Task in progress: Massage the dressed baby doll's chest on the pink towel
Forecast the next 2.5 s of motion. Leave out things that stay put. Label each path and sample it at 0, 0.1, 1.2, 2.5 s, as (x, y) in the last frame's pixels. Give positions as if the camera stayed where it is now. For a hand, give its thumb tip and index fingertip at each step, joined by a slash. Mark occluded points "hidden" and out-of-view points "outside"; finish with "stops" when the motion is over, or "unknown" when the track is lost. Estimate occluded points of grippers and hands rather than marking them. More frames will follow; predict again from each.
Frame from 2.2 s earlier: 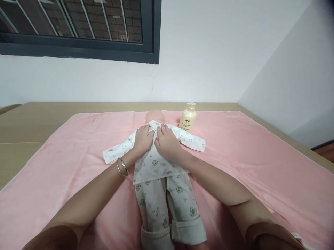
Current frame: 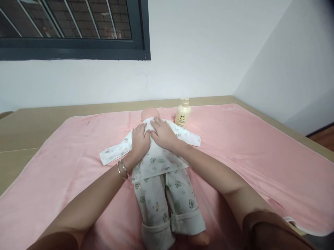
left hand: (148, 131)/(149, 125) (148, 131)/(149, 125) (166, 88)/(176, 94) (127, 108)/(136, 102)
right hand: (153, 129)/(151, 121) (154, 128)/(151, 119) (179, 103)/(184, 93) (174, 105)/(183, 98)

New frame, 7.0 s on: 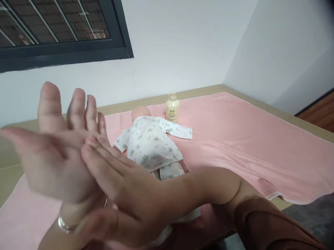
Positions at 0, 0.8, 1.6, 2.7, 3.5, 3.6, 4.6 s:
baby doll in white patterned pajamas: (156, 154) (154, 165) stops
left hand: (24, 117)/(54, 83) (136, 129)/(136, 122) (136, 131)/(141, 127) (139, 128)/(140, 125) (142, 131)/(139, 124) (140, 130)/(138, 124) (138, 129)/(140, 126)
right hand: (60, 227)/(65, 174) (145, 125)/(145, 120) (140, 133)/(138, 125) (143, 131)/(146, 128) (145, 126)/(150, 121) (144, 130)/(149, 122) (144, 134)/(145, 125)

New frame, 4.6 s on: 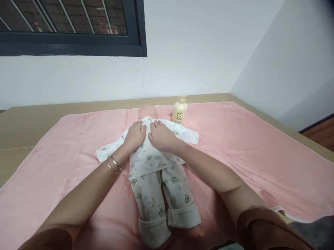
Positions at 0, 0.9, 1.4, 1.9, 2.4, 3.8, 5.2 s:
right hand: (150, 132)/(152, 124) (150, 131)/(152, 122) (151, 126)/(154, 119) (151, 130)/(152, 123) (150, 132)/(153, 124) (151, 126)/(154, 126) (151, 124)/(154, 124)

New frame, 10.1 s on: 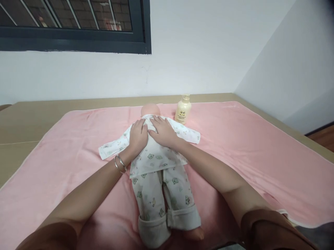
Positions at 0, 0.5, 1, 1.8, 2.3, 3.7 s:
left hand: (145, 125)/(146, 120) (146, 126)/(148, 119) (144, 127)/(145, 118) (145, 127)/(146, 120) (146, 109)/(146, 107) (128, 92)/(145, 92)
right hand: (150, 130)/(150, 120) (152, 126)/(147, 116) (151, 127)/(148, 121) (150, 128)/(148, 120) (167, 108)/(164, 98) (176, 103)/(178, 95)

